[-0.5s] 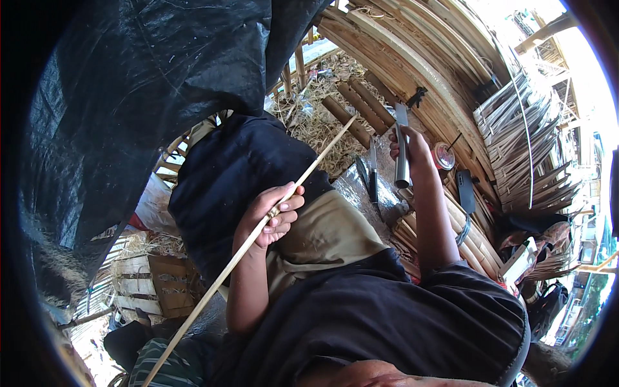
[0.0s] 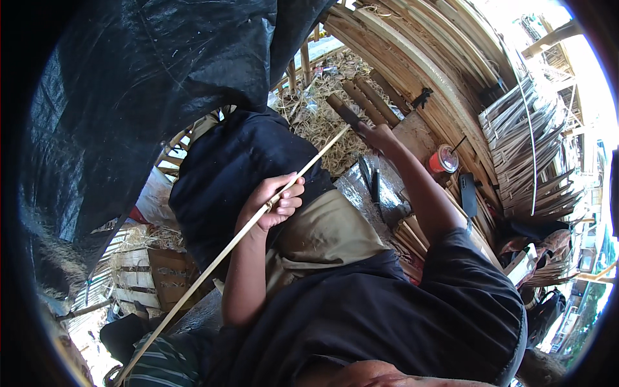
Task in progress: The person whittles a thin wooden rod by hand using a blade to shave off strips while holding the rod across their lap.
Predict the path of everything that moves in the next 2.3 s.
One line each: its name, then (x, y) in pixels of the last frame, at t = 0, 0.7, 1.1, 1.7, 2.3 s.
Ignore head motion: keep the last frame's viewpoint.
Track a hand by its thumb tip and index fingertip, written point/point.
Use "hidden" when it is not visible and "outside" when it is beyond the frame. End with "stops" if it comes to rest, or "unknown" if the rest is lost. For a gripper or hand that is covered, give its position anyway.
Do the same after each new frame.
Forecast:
left hand: (293, 175)/(300, 182) (295, 178)/(300, 189) (296, 182)/(299, 195) stops
right hand: (358, 122)/(368, 141) (356, 122)/(373, 143) (367, 130)/(381, 151) (359, 129)/(375, 149) (349, 140)/(370, 159)

